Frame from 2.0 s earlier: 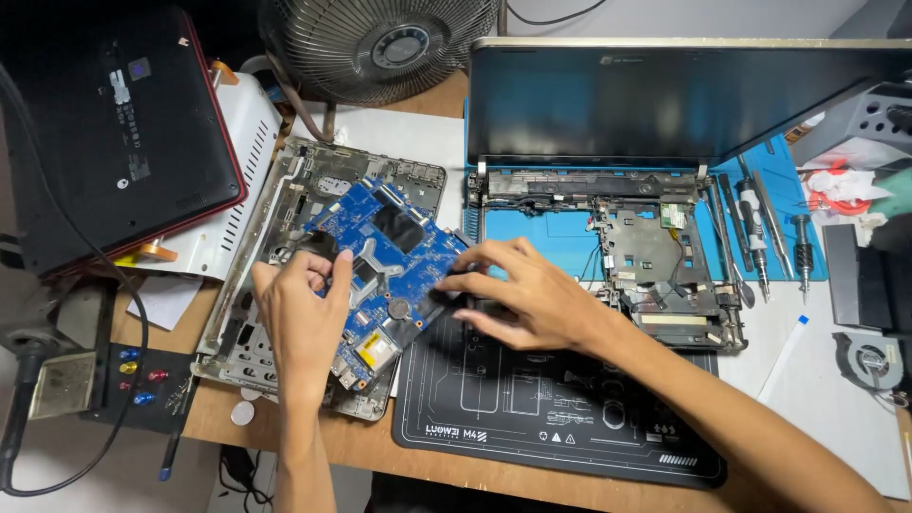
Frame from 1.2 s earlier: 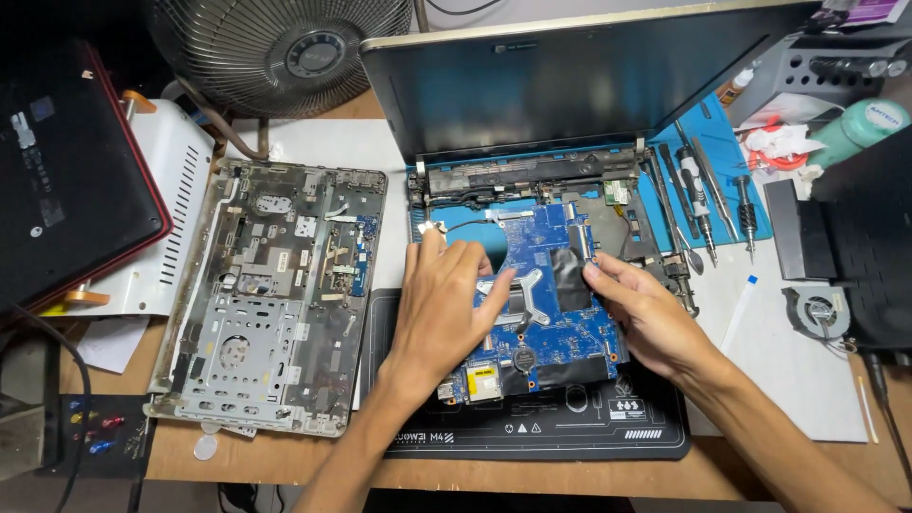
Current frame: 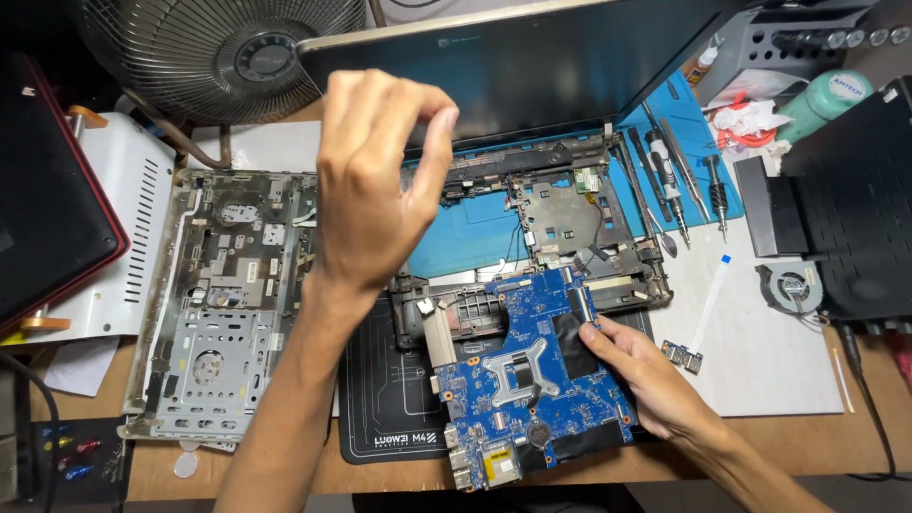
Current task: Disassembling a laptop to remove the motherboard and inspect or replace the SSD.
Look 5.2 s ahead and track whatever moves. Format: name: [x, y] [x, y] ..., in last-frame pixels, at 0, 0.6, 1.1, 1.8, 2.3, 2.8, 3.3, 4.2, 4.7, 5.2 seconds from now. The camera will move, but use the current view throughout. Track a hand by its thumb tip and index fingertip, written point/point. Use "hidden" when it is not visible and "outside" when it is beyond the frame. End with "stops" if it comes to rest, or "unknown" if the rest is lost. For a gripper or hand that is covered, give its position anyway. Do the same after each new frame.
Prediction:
blue laptop motherboard: [530, 378] [523, 410] [528, 399] [505, 416] [426, 419] [388, 381] [370, 354] [381, 340] stops
open laptop chassis with screen: [506, 171] [503, 171] [497, 171] [393, 213] [260, 273] [190, 280] [181, 284] [178, 308] [184, 310] [196, 300]
left hand: [445, 109]/[444, 125] [489, 58]/outside [444, 62]/[485, 32] [319, 90]/[303, 92] [63, 193]/[6, 193] outside outside outside outside [65, 306]/[41, 309]
right hand: [582, 331]/[554, 326] [576, 358]/[554, 330] [588, 348]/[583, 317] [552, 360]/[529, 345] [449, 350]/[448, 334] [394, 309]/[399, 321] [368, 288]/[377, 312] [379, 272]/[389, 296] [385, 267]/[394, 289] [388, 266]/[401, 293]

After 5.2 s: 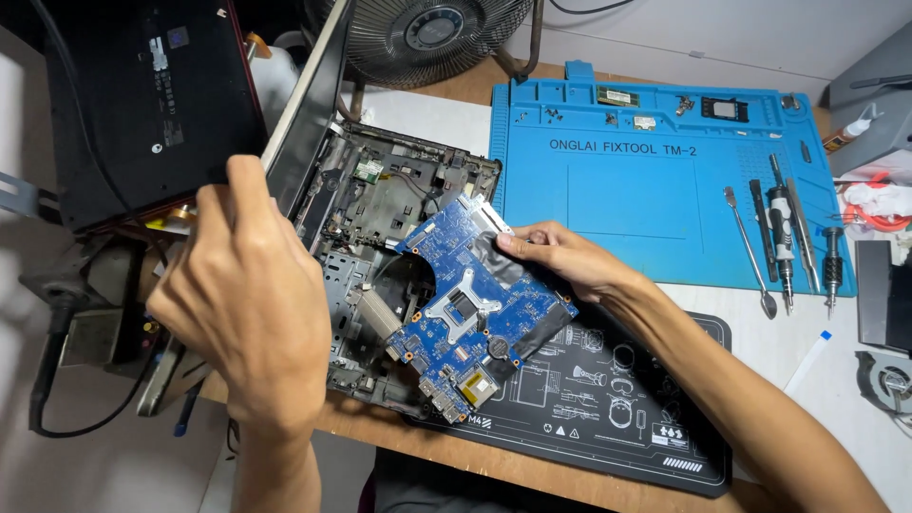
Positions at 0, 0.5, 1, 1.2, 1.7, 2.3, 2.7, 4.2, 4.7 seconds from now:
blue laptop motherboard: [473, 306] [462, 297] [463, 300] [465, 299] [509, 290] [635, 211] [649, 208] [634, 205] [631, 204]
open laptop chassis with screen: [316, 228] [296, 226] stops
left hand: [256, 197]/[247, 193] [238, 175]/[220, 153] [233, 174]/[202, 162] [249, 154]/[198, 140] [327, 124]/[263, 74] [630, 164]/[619, 159] [644, 163]/[643, 152] [611, 180]/[615, 175] [612, 179]/[614, 175]
right hand: [500, 244]/[500, 273] [494, 239]/[491, 265] [490, 237]/[486, 264] [492, 238]/[482, 259] [551, 233]/[538, 211] [695, 193]/[671, 191] [697, 187]/[687, 190] [671, 211]/[708, 181] [662, 218]/[694, 189]

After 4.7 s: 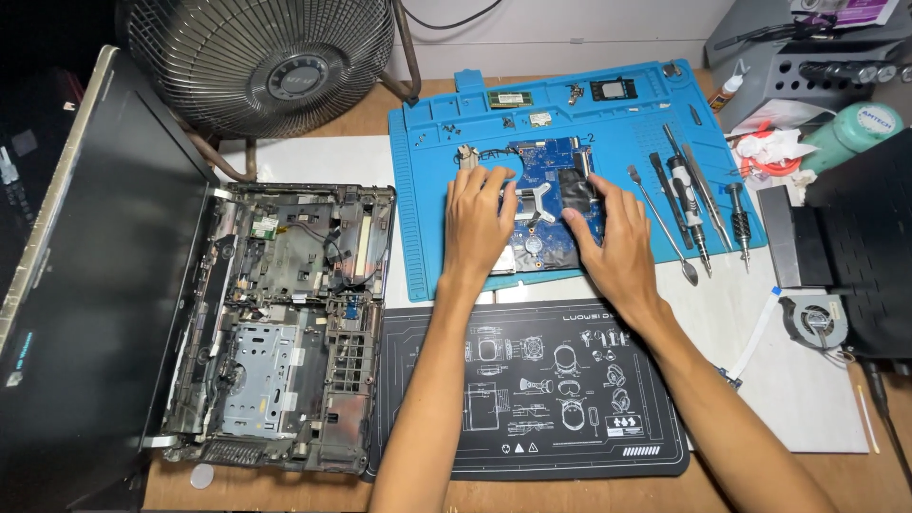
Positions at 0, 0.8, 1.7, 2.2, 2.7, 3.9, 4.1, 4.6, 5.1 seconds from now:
blue laptop motherboard: [533, 207] [534, 206] [536, 204] [535, 207] [529, 214] [525, 228] stops
ADATA SSD with green label: hidden hidden hidden outside outside outside outside [673, 158] [506, 160]
black drive caddy: hidden hidden hidden hidden hidden outside outside [640, 185] [483, 182]
left hand: [511, 185]/[514, 180] [510, 184]/[514, 179] [509, 183]/[511, 179] [474, 185]/[477, 168] [472, 186]/[472, 174] outside outside [639, 157]/[638, 160] [480, 172]/[476, 164]
right hand: [566, 213]/[591, 178] [555, 219]/[582, 183] [565, 234]/[593, 199] [593, 218]/[598, 195] [588, 222]/[595, 195] outside outside [689, 173]/[717, 141] [531, 165]/[562, 135]

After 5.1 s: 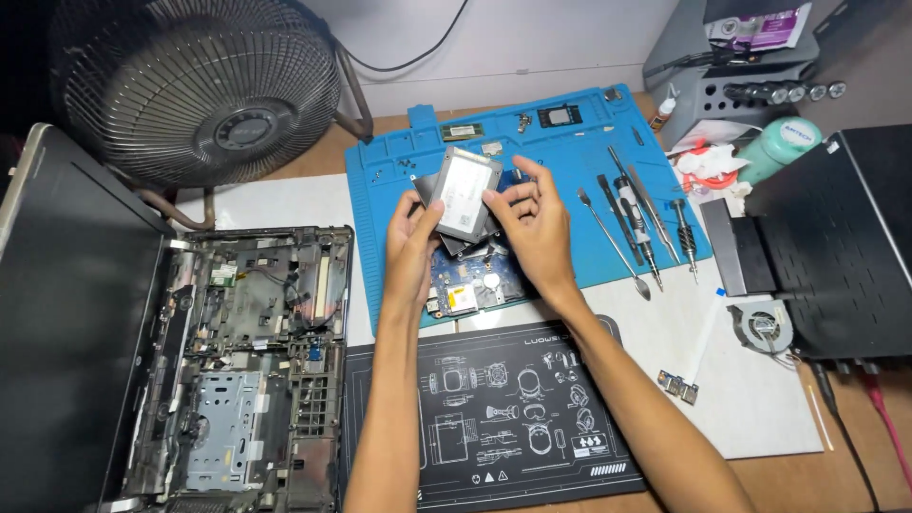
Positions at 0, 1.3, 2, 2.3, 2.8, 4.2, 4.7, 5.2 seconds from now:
ADATA SSD with green label: [465, 192] [487, 187] [480, 196] [508, 189] [546, 169] [493, 177] [485, 178] [473, 174]
black drive caddy: [445, 214] [460, 229] [456, 238] [454, 212] [464, 170] [478, 190] [476, 191] [461, 197]
left hand: [441, 204]/[437, 197] [432, 198]/[482, 205] [432, 201]/[483, 210] [430, 194]/[463, 167] [456, 170]/[463, 137] [496, 222]/[489, 164] [494, 222]/[482, 163] [476, 208]/[480, 158]
right hand: [488, 195]/[516, 164] [508, 190]/[511, 180] [498, 200]/[504, 187] [530, 179]/[521, 177] [576, 159]/[535, 148] [480, 188]/[501, 118] [468, 200]/[482, 126] [481, 181]/[485, 118]

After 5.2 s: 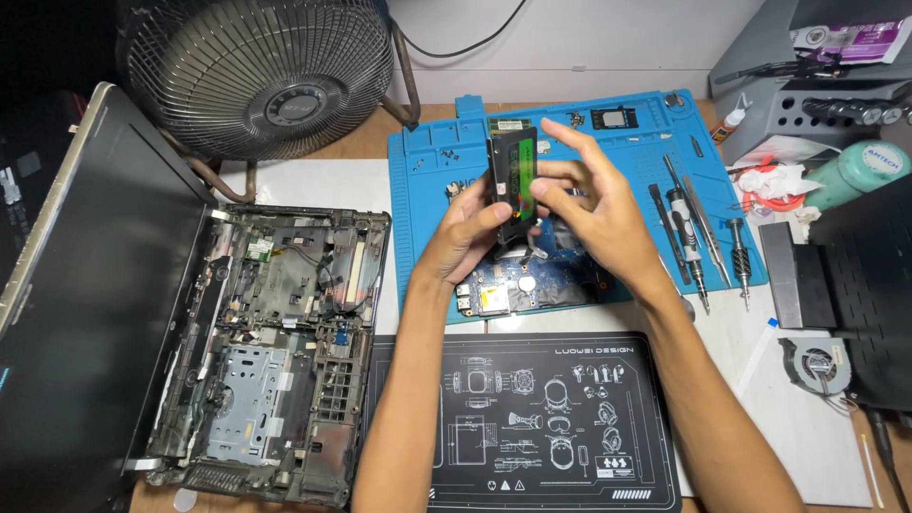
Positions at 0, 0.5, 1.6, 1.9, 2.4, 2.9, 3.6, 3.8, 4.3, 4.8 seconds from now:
ADATA SSD with green label: [519, 177] [524, 187] [520, 207] [521, 204] [526, 201] [606, 228] [622, 238] [611, 231] [527, 192] [433, 176]
black drive caddy: [502, 200] [513, 234] [513, 248] [512, 243] [521, 244] [594, 274] [607, 281] [596, 276] [524, 238] [456, 212]
short black and silver screwdriver: [740, 258] [740, 258] [740, 258] [740, 258] [740, 258] [741, 259] [743, 261] [750, 256] [723, 167] [626, 171]
left hand: [517, 213]/[525, 160] [502, 189]/[513, 152] [523, 198]/[518, 160] [529, 199]/[522, 158] [535, 199]/[526, 161] [621, 223]/[604, 198] [637, 235]/[618, 200] [622, 224]/[610, 190] [532, 181]/[519, 151] [428, 168]/[414, 159]
right hand: [527, 185]/[537, 119] [551, 177]/[551, 162] [543, 184]/[544, 171] [548, 191]/[548, 184] [548, 189]/[555, 189] [697, 198]/[696, 203] [730, 240]/[751, 250] [737, 230]/[776, 240] [714, 166]/[718, 176] [618, 181]/[622, 189]

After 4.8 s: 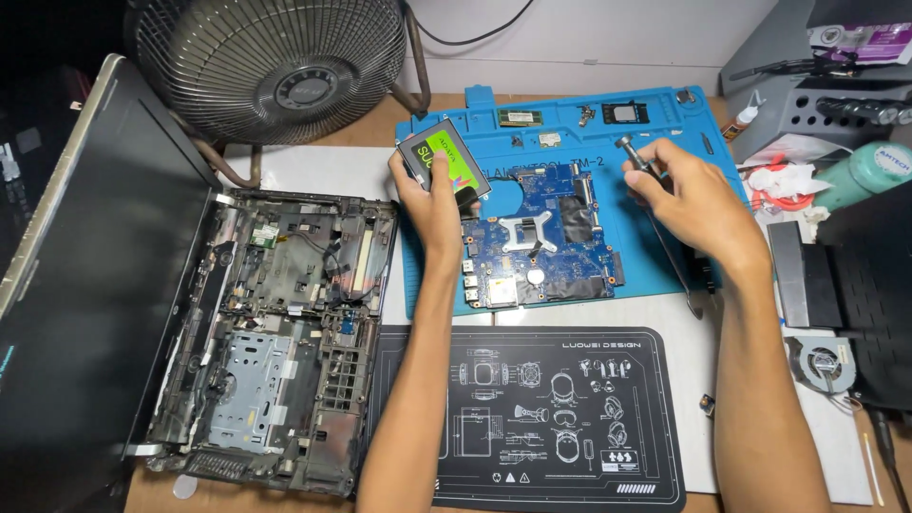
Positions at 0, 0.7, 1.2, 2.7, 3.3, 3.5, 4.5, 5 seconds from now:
ADATA SSD with green label: [443, 164] [383, 164] [348, 168] [512, 192] [524, 201] [520, 204] [512, 191] [517, 192]
black drive caddy: [465, 201] hidden hidden [506, 233] [512, 240] [504, 241] [499, 231] [502, 231]
short black and silver screwdriver: [641, 162] [535, 184] [444, 140] [566, 175] [578, 197] [574, 201] [589, 196] [590, 196]
left hand: [439, 155]/[424, 146] [384, 160]/[335, 160] [341, 165]/[289, 178] [530, 173]/[533, 169] [545, 192]/[546, 187] [542, 196]/[541, 187] [521, 180]/[521, 180] [529, 184]/[530, 177]
right hand: [631, 173]/[634, 181] [538, 196]/[552, 178] [456, 160]/[454, 140] [546, 182]/[536, 164] [554, 194]/[547, 188] [552, 200]/[547, 193] [565, 213]/[566, 192] [570, 212]/[566, 188]

